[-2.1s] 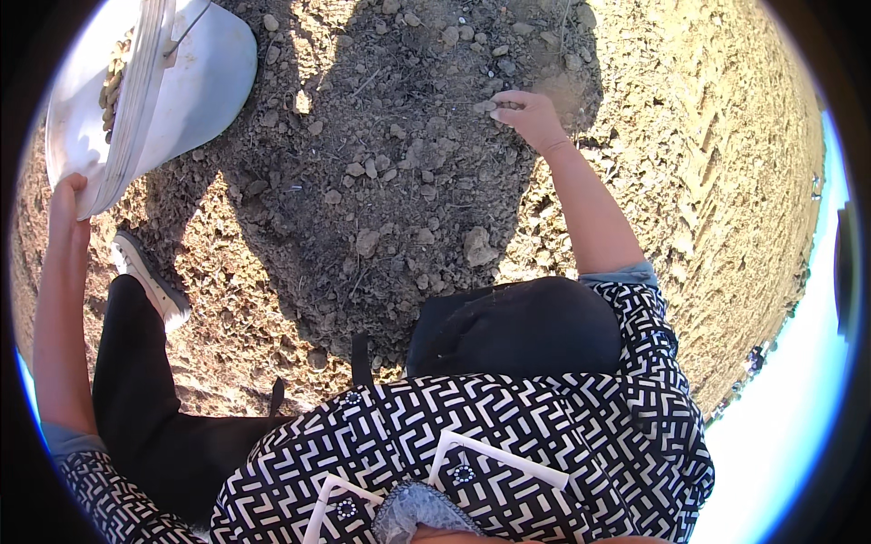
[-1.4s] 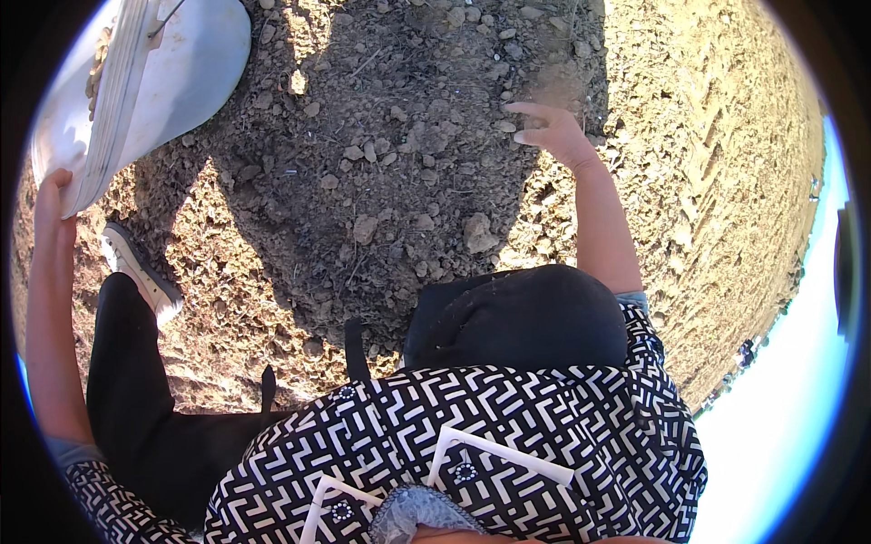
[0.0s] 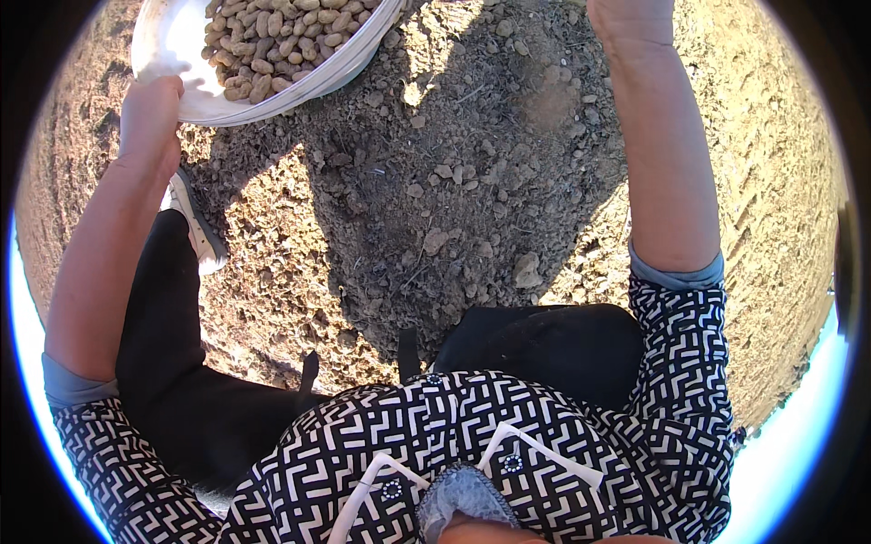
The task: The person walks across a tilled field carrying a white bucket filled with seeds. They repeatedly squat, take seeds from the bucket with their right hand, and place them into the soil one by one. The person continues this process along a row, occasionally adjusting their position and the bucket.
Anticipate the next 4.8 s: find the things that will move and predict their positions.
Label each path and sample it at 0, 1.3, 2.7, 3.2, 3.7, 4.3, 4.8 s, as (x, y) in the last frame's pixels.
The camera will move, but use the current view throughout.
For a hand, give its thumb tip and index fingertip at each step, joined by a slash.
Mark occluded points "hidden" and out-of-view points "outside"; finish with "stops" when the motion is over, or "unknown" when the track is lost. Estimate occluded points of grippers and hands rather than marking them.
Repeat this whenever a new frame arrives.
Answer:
white plastic bucket of peanuts: (261, 48) (167, 53) (163, 54) (158, 62) (156, 64) (166, 38) (160, 47)
handful of peanuts: hidden (349, 72) (594, 81) (628, 8) (609, 11) (593, 5) hidden
left hand: (172, 95)/(179, 65) (120, 92)/(125, 95) (106, 102)/(107, 91) (105, 108)/(106, 95) (106, 108)/(104, 98) (112, 81)/(110, 72) (113, 89)/(109, 82)
right hand: outside (354, 60)/(347, 63) (591, 68)/(586, 67) (615, 4)/(620, 2) (598, 12)/(607, 7) (588, 7)/(595, 5) (694, 88)/(698, 103)

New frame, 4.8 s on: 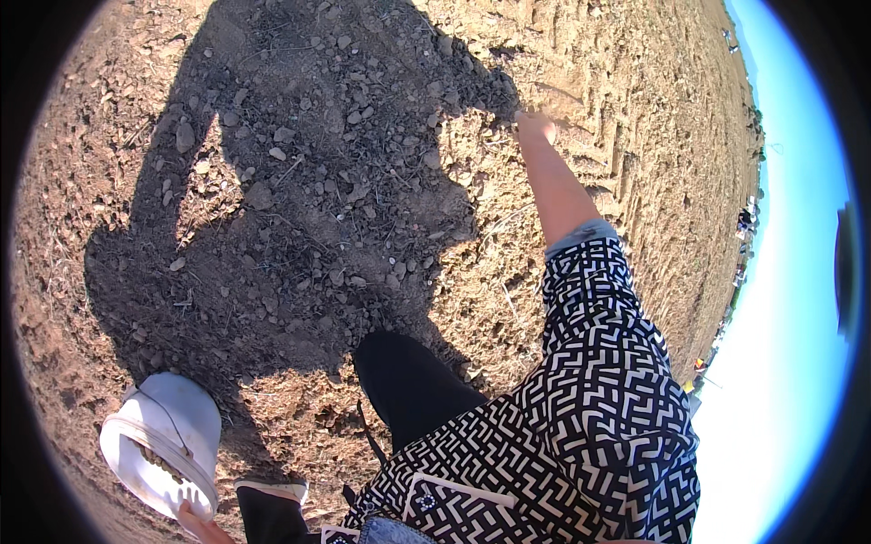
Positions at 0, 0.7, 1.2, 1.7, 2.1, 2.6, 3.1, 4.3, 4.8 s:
handful of peanuts: hidden hidden hidden hidden (115, 397) (184, 250) hidden (101, 365) (157, 249)
right hand: (514, 114)/(525, 120) (488, 66)/(488, 62) (442, 74)/(447, 74) (289, 146)/(292, 135) (122, 408)/(111, 401) (186, 257)/(179, 248) (190, 273)/(186, 271) (111, 378)/(100, 375) (249, 170)/(238, 169)

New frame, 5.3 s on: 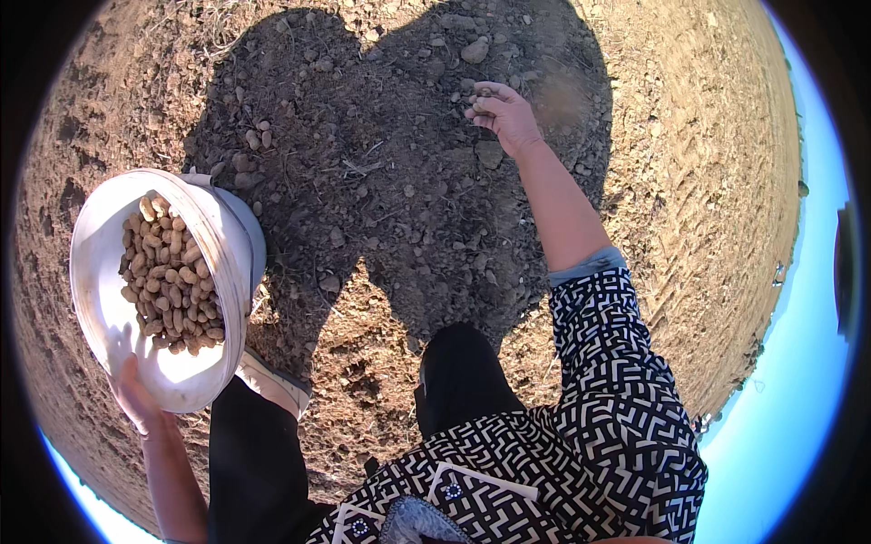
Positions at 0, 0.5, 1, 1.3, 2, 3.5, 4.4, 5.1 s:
white plastic bucket of peanuts: (166, 286) (170, 280) (170, 286) (168, 289) (167, 296) (112, 325) (128, 333) (129, 326)
handful of peanuts: (480, 105) (474, 87) hidden hidden hidden hidden hidden hidden
left hand: (131, 354)/(116, 328) (135, 352)/(119, 324) (136, 352)/(119, 326) (136, 357)/(119, 330) (136, 364)/(117, 335) (107, 382)/(104, 372) (102, 364)/(90, 353) (103, 359)/(93, 353)
right hand: (481, 104)/(480, 94) (467, 91)/(467, 86) (439, 43)/(451, 35) (467, 52)/(470, 51) (477, 38)/(497, 47) (299, 277)/(295, 278) (270, 243)/(274, 237) (303, 252)/(304, 242)

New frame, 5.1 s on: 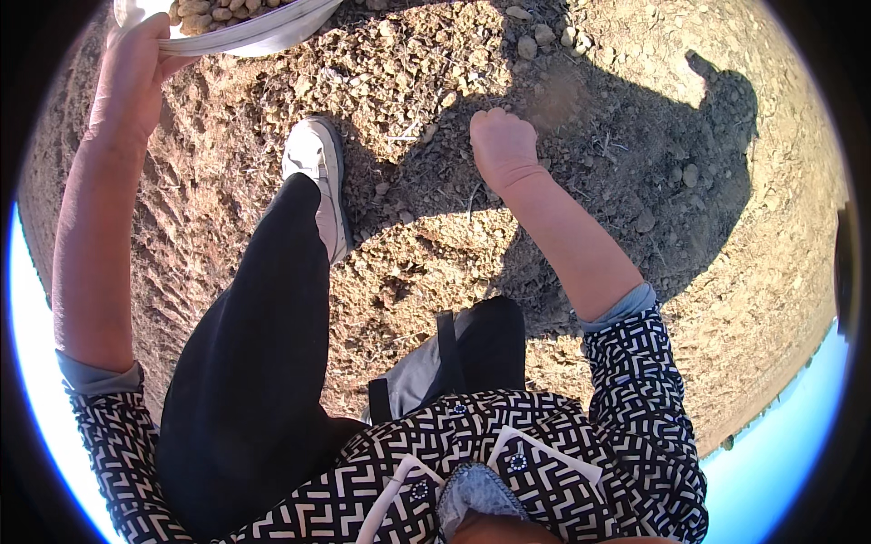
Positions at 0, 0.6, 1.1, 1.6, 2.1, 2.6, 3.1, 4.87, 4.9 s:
white plastic bucket of peanuts: (234, 23) (211, 30) (224, 3) (235, 1) outside outside outside outside outside
handful of peanuts: hidden (451, 160) (442, 136) hidden hidden hidden (591, 48) hidden hidden
left hand: (165, 27)/(149, 19) (162, 31)/(153, 16) (150, 40)/(150, 36) (157, 30)/(159, 28) (149, 53)/(138, 31) (159, 60)/(138, 35) (155, 50)/(138, 29) (139, 68)/(126, 41) (140, 69)/(126, 41)
right hand: (474, 139)/(483, 133) (438, 146)/(426, 144) (430, 146)/(435, 140) (362, 82)/(363, 79) (403, 66)/(406, 57) outside (582, 45)/(581, 34) outside outside

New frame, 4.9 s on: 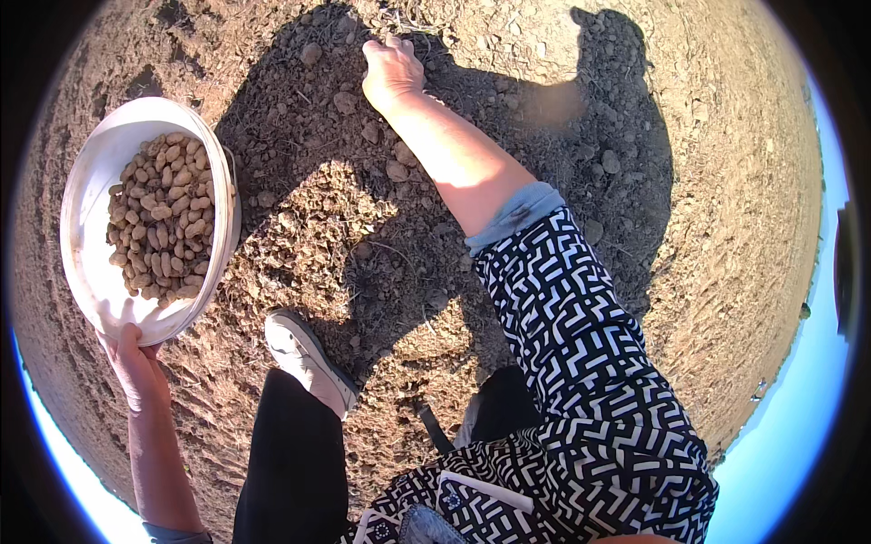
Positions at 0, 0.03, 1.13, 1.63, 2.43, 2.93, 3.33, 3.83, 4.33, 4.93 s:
white plastic bucket of peanuts: (150, 219) (153, 218) (349, 40) (329, 43) (307, 61) (317, 55) (321, 55) (315, 63) (335, 40) (302, 49)
handful of peanuts: hidden hidden hidden (558, 106) (573, 97) (583, 91) (576, 81) (566, 69) (574, 174) hidden
left hand: (135, 326)/(108, 296) (135, 327)/(108, 296) (229, 60)/(203, 18) (214, 29)/outside (204, 82)/(198, 36) (208, 77)/(201, 34) (211, 70)/(203, 29) (205, 77)/(200, 33) (209, 48)/(208, 9) (205, 41)/(202, 6)
right hand: (376, 64)/(378, 57) (378, 71)/(380, 63) (536, 51)/(539, 42) (569, 90)/(567, 88) (543, 74)/(551, 72) (588, 70)/(574, 73) (519, 46)/(518, 47) (565, 57)/(561, 54) (581, 152)/(577, 149) (643, 127)/(648, 122)

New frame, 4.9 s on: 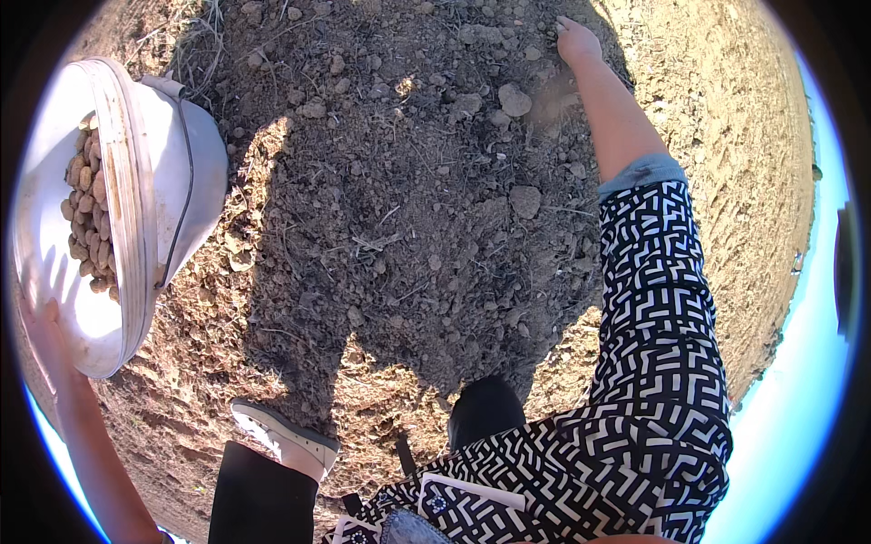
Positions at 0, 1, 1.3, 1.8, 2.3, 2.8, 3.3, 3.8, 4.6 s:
white plastic bucket of peanuts: (116, 207) (139, 170) (111, 185) (144, 161) outside (508, 1) (477, 4) (447, 10) outside
left hand: (52, 283)/(38, 251) (42, 253)/(49, 227) (74, 282)/(69, 252) unknown
right hand: (555, 26)/(561, 18) (60, 270)/(39, 213) (588, 266)/(624, 235) (611, 286)/(650, 267) (629, 281)/(652, 262) (625, 286)/(652, 270) (566, 339)/(570, 339) (554, 342)/(552, 345) (583, 320)/(578, 318)

